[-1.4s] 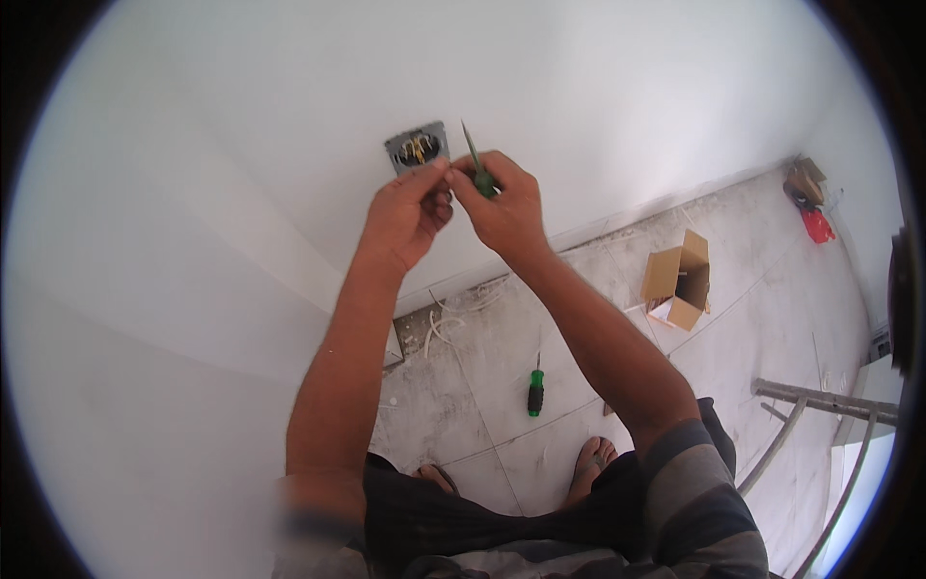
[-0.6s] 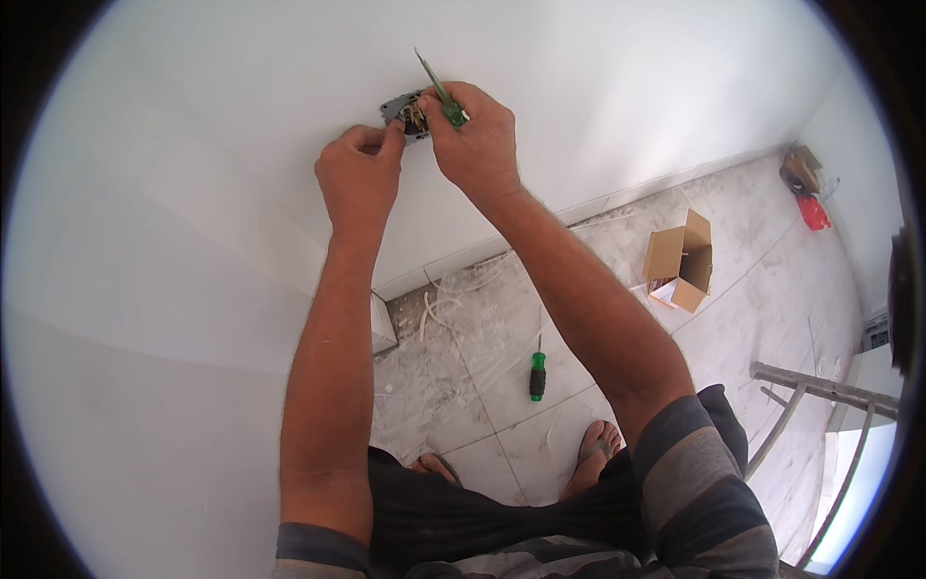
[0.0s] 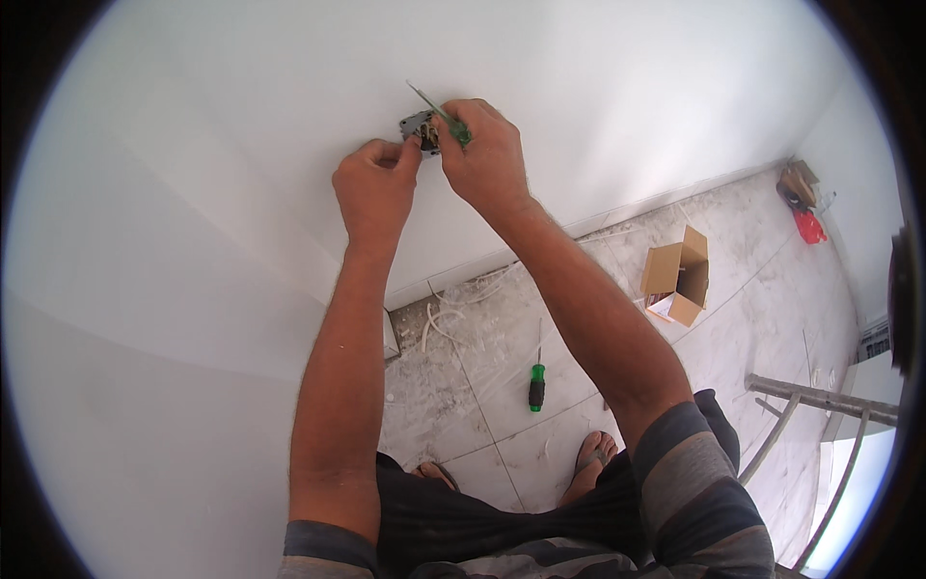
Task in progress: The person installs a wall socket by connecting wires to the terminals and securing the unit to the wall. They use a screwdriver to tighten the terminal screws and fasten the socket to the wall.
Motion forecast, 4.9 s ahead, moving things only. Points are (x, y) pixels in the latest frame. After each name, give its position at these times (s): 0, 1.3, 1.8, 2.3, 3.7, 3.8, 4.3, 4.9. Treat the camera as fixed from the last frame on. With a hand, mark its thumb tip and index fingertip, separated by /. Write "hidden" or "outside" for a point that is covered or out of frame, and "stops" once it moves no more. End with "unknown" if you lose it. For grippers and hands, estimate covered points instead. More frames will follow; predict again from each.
small green screwdriver: (450, 122) (494, 199) (485, 194) (476, 185) (464, 188) (467, 189) (464, 191) (461, 174)
left hand: (413, 140)/(406, 159) (422, 145)/(446, 142) (423, 143)/(439, 148) (428, 144)/(440, 147) (443, 155)/(460, 164) (443, 155)/(461, 164) (445, 150)/(459, 158) (424, 149)/(442, 149)
right hand: (439, 126)/(441, 118) (490, 207)/(494, 184) (481, 203)/(491, 181) (470, 192)/(481, 170) (459, 190)/(472, 178) (458, 193)/(469, 182) (467, 187)/(465, 193) (457, 170)/(468, 153)

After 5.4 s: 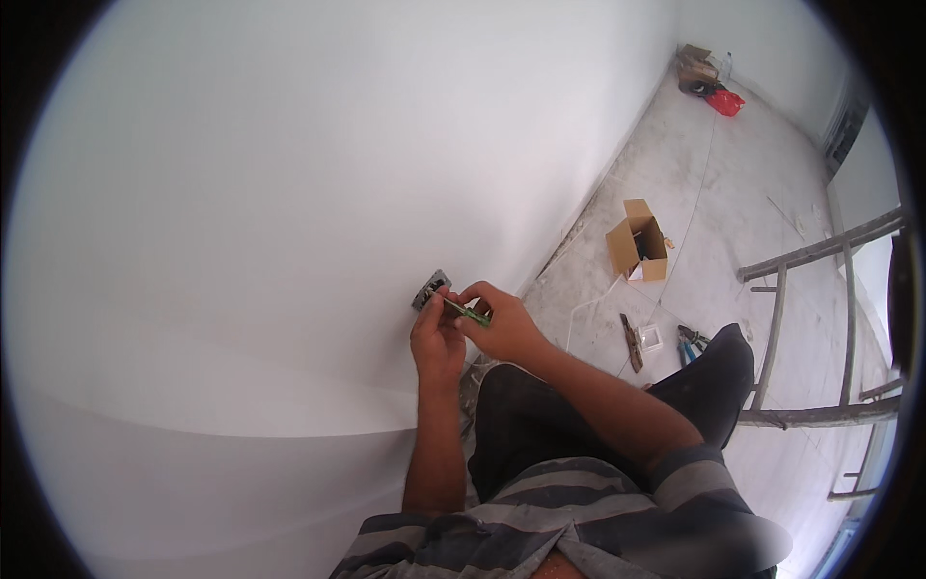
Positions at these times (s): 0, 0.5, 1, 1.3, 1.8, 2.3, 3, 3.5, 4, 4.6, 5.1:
left hand: (433, 298)/(442, 289) (435, 296)/(443, 289) (431, 293)/(441, 289) (435, 298)/(444, 289) (435, 296)/(441, 288) (441, 300)/(450, 292) (441, 298)/(447, 292) (436, 293)/(443, 291) (438, 296)/(447, 289) (437, 293)/(445, 288) (434, 326)/(422, 310)

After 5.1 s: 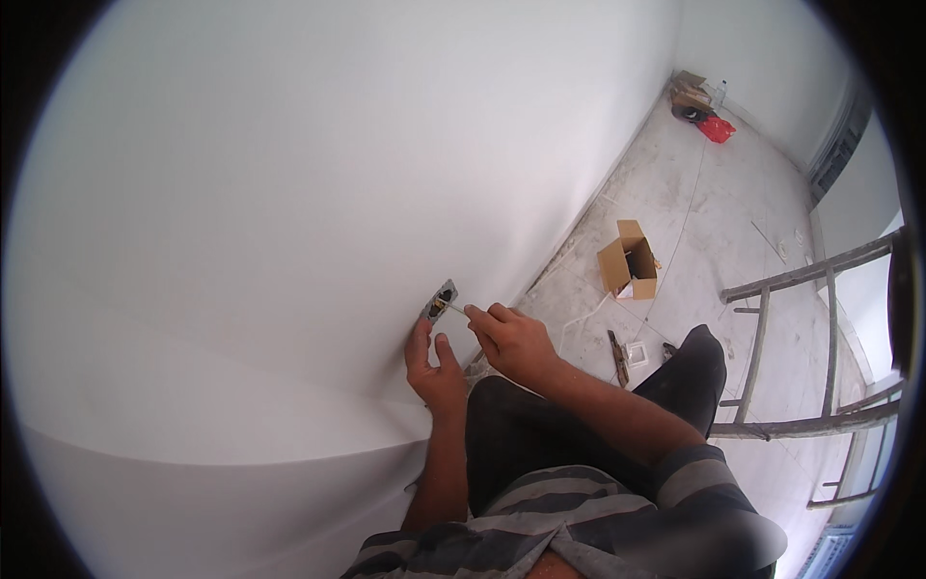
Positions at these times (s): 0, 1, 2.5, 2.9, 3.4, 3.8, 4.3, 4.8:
small green screwdriver: (462, 311) (459, 315) (458, 312) (473, 327) (460, 316) (464, 321) (559, 312) (576, 364)
left hand: (437, 337)/(423, 320) (441, 344)/(423, 318) (437, 342)/(420, 318) (438, 344)/(420, 319) (434, 340)/(417, 315) (433, 339)/(418, 314) (464, 354)/(457, 349) (434, 318)/(438, 320)
right hand: (476, 330)/(473, 310) (467, 317)/(465, 323) (470, 330)/(471, 312) (467, 317)/(462, 319) (463, 324)/(464, 316) (458, 314)/(455, 320) (559, 316)/(559, 316) (562, 361)/(568, 357)

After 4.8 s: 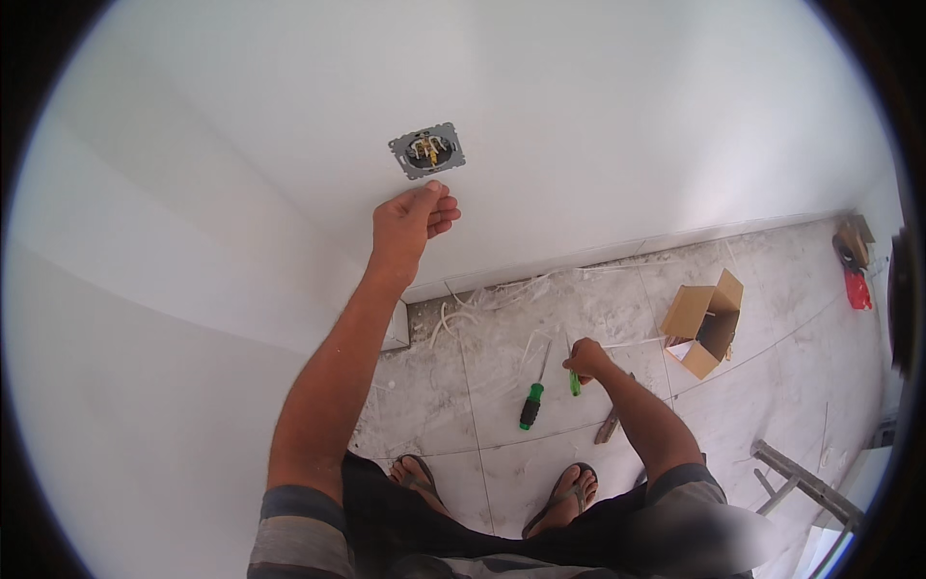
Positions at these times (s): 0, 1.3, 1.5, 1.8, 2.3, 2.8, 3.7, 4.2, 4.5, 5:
small green screwdriver: (574, 376) (563, 404) stops
large green and black screwdriver: (532, 401) (532, 401) (532, 401) (532, 401) (550, 409) (544, 362) (410, 272) (392, 271) stops
blue-handled pliers: hidden (652, 468) (652, 468) (652, 468) (658, 463) (684, 432) (543, 254) (489, 274) (482, 280) (475, 284)
left hand: (435, 181)/(446, 194) (532, 326)/(522, 330) (534, 375)/(524, 376) (539, 404)/(524, 393) (554, 416)/(546, 396) (551, 367)/(557, 348) (413, 258)/(428, 229) (398, 257)/(414, 232) stops
right hand: (565, 363)/(575, 365) (700, 368)/(708, 374) (669, 443)/(679, 448) (635, 475)/(662, 469) (634, 478)/(658, 464) (661, 438)/(683, 415) (522, 268)/(532, 248) (474, 293)/(484, 270) (466, 299)/(481, 275) (460, 304)/(474, 278)

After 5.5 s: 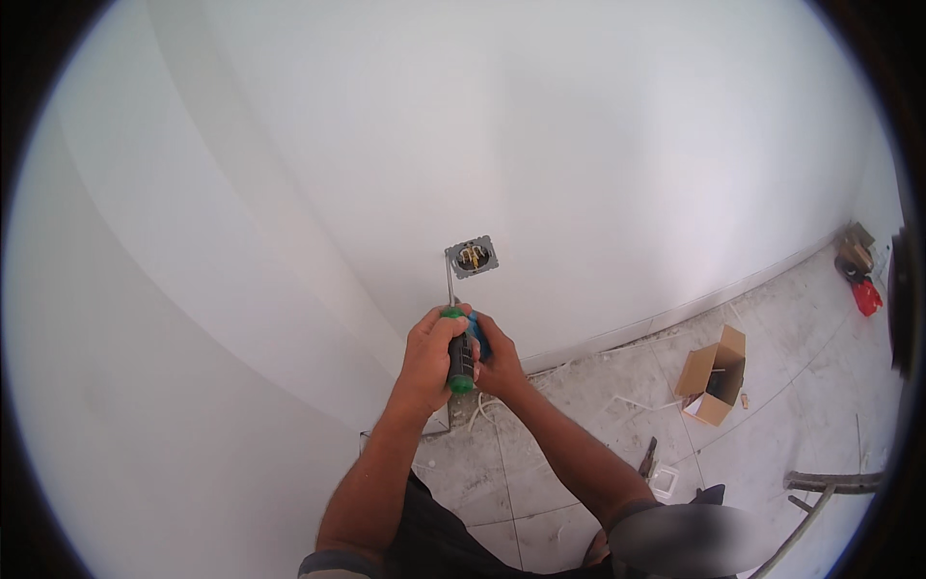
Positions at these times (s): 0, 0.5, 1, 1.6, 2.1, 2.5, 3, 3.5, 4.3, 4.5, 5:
large green and black screwdriver: (457, 336) (454, 337) (454, 339) (500, 358) (514, 342) (518, 339) (516, 338) (516, 338) (508, 371) (506, 371) (523, 344)
blue-handled pliers: (476, 330) (460, 291) (443, 298) (513, 326) (529, 326) (554, 300) (519, 297) (549, 296) (551, 423) (550, 449) (546, 456)
left hand: (457, 319)/(471, 309) (456, 320)/(468, 310) (455, 321)/(466, 310) (507, 344)/(511, 338) (519, 327)/(525, 323) (519, 323)/(524, 317) (520, 320)/(527, 314) (517, 320)/(525, 314) (519, 356)/(517, 352) (520, 354)/(513, 351) (518, 327)/(522, 331)
right hand: (457, 354)/(467, 315) (445, 326)/(452, 304) (443, 322)/(446, 302) (500, 344)/(502, 333) (516, 344)/(518, 334) (523, 316)/(531, 308) (521, 313)/(528, 293) (531, 311)/(538, 299) (545, 438)/(559, 426) (545, 456)/(560, 442) (521, 362)/(533, 338)

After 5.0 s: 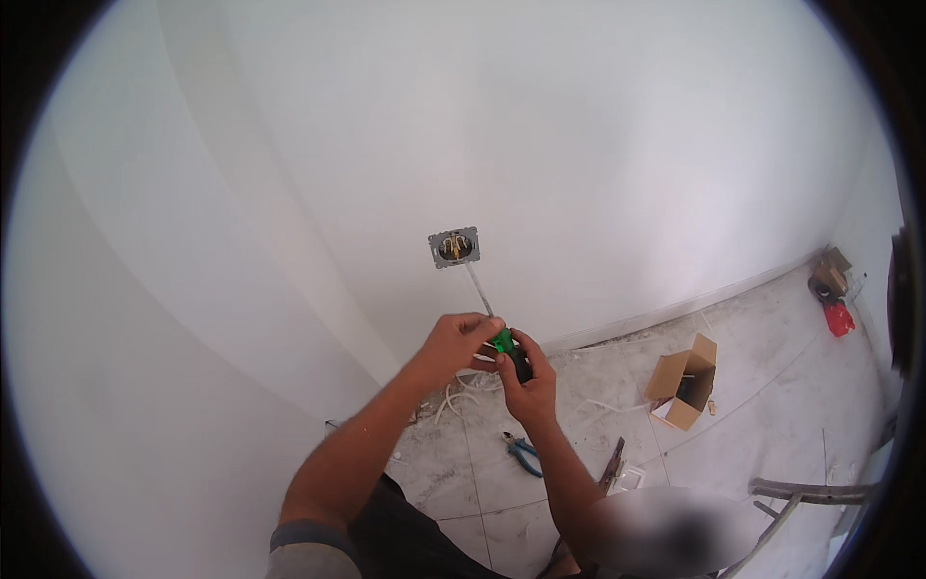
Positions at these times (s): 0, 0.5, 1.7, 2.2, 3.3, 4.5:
large green and black screwdriver: (502, 340) (497, 342) (486, 340) (491, 343) (486, 318) (499, 330)
left hand: (497, 323)/(499, 326) (467, 281)/(472, 272) (462, 275)/(477, 278) (463, 268)/(476, 270) (458, 249)/(479, 252) (477, 263)/(491, 258)
right hand: (498, 358)/(510, 334) (491, 355)/(507, 335) (479, 355)/(495, 334) (492, 350)/(498, 339) (475, 339)/(491, 304) (491, 349)/(507, 327)

